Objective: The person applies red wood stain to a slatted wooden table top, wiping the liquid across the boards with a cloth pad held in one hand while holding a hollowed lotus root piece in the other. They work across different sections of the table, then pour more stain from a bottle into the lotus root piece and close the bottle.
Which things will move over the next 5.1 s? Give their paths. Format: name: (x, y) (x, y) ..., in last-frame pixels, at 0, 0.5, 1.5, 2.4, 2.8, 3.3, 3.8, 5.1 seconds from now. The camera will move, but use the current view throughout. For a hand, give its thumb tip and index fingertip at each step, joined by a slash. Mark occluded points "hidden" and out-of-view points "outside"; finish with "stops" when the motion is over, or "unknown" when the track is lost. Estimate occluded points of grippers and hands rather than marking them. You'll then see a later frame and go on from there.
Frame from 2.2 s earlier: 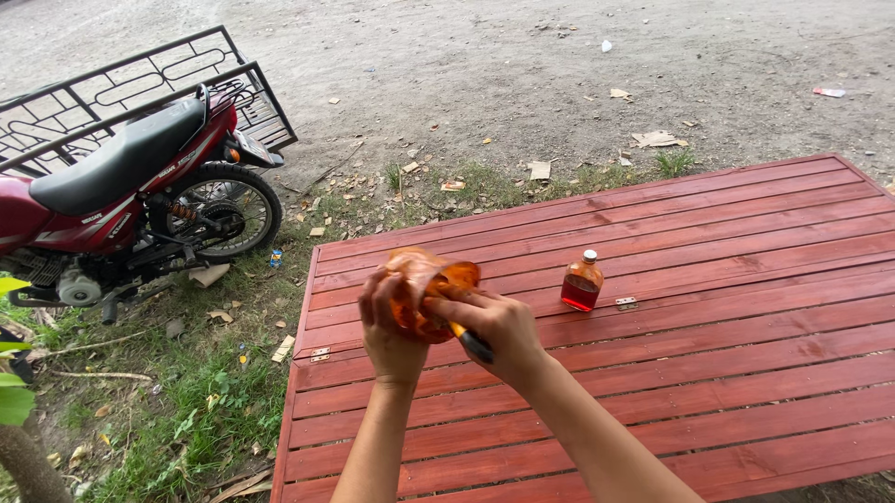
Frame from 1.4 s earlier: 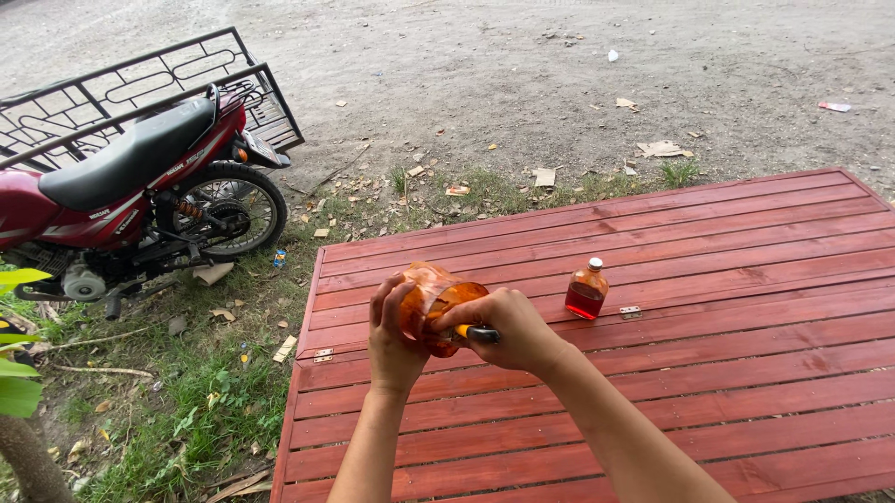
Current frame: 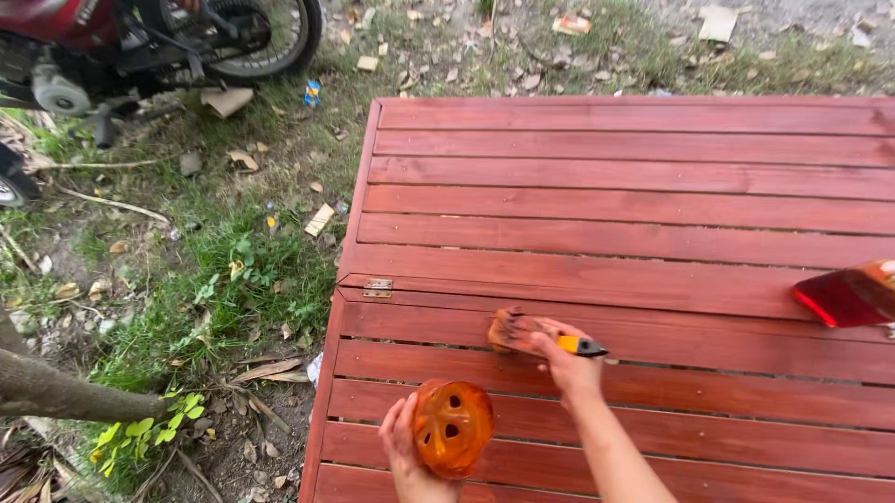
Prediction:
orange-stained plastic cup: (452, 428) (423, 412) (489, 411) (700, 428) (723, 409) (741, 447) (697, 421) outside
paintbrush with yellow and black handle: (545, 340) (638, 365) (754, 364) outside (743, 391) outside (708, 381) outside
left hand: (468, 444)/(409, 398) (442, 424)/(380, 382) (509, 426)/(449, 377) (716, 446)/(666, 388) (740, 428)/(695, 371) (734, 441)/(689, 386) (706, 421)/(662, 366) outside
right hand: (538, 331)/(544, 316) (630, 364)/(619, 344) (730, 365)/(731, 349) outside/(887, 374) (750, 409)/(736, 389) outside (710, 396)/(702, 379) outside

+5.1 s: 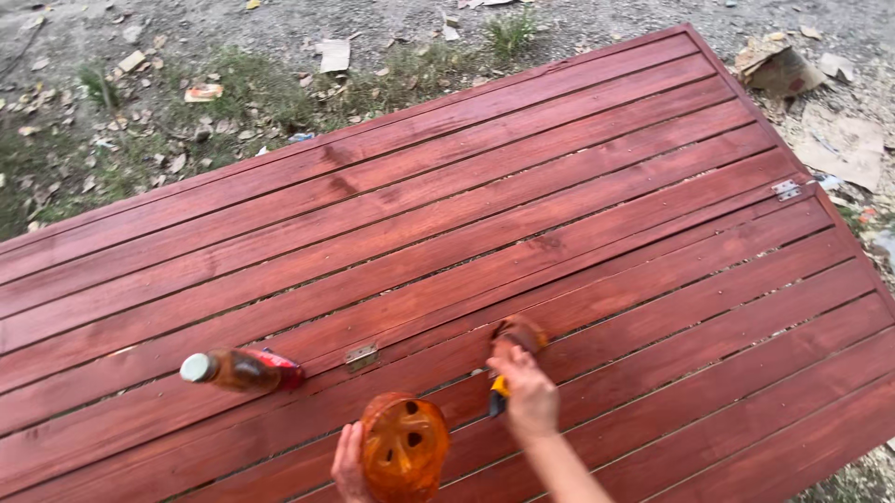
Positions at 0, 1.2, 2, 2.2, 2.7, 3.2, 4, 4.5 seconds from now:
orange-stained plastic cup: (403, 446) outside outside outside outside outside outside outside
paintbrush with yellow and black handle: (508, 366) outside outside outside outside outside outside outside
left hand: (413, 434)/(335, 416) outside outside outside outside outside outside outside
right hand: (507, 371)/(492, 354) outside outside outside outside outside outside (263, 421)/(277, 395)

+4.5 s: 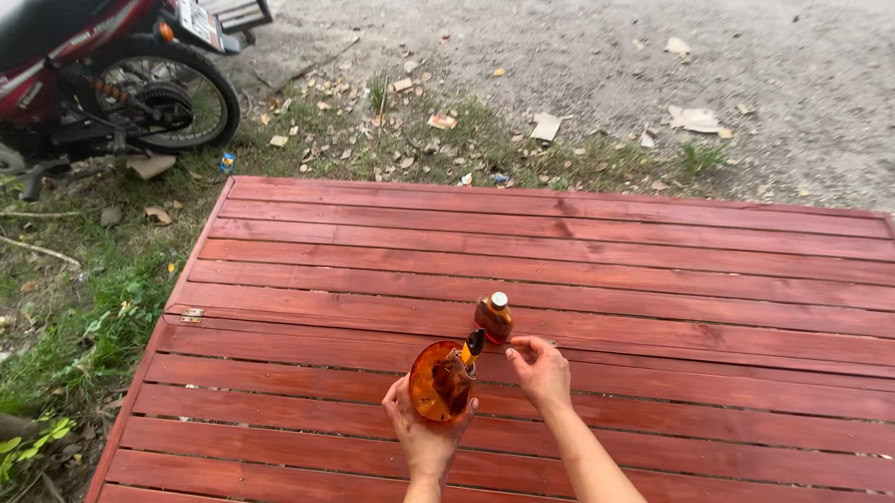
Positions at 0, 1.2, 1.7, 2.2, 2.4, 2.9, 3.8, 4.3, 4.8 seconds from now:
orange-stained plastic cup: (439, 383) (313, 471) outside outside outside outside outside stops
paintbrush with yellow and black handle: (461, 362) (323, 455) outside outside outside outside outside stops
glass bottle of red stain: (492, 319) (413, 439) outside outside outside outside outside outside outside
silver bottle cap: (499, 299) (420, 438) outside outside outside outside outside outside outside
left hand: (473, 401)/(418, 371) (355, 473)/(302, 462) outside outside outside outside/(101, 495) outside outside outside
right hand: (508, 349)/(515, 339) (410, 453)/(431, 431) outside outside outside outside outside outside outside

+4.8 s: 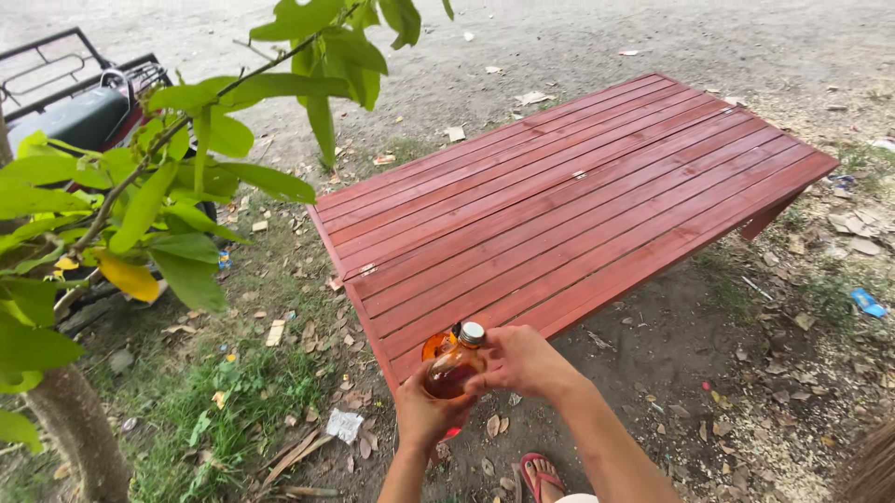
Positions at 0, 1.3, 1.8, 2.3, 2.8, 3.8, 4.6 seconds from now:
glass bottle of red stain: (452, 373) (445, 345) (438, 356) (427, 368) (419, 388) (418, 402) (424, 403)
silver bottle cap: (471, 333) (462, 304) (454, 321) (441, 315) (444, 319) (447, 330) (450, 321)
left hand: (477, 391)/(452, 362) (464, 368)/(431, 343) (457, 380)/(422, 358) (447, 387)/(413, 369) (438, 406)/(402, 390) (438, 426)/(406, 407) (439, 422)/(413, 412)
right hand: (470, 389)/(472, 354) (463, 313)/(467, 301) (440, 315)/(457, 309) (446, 322)/(433, 306) (448, 325)/(443, 312) (450, 337)/(445, 322) (455, 329)/(447, 313)

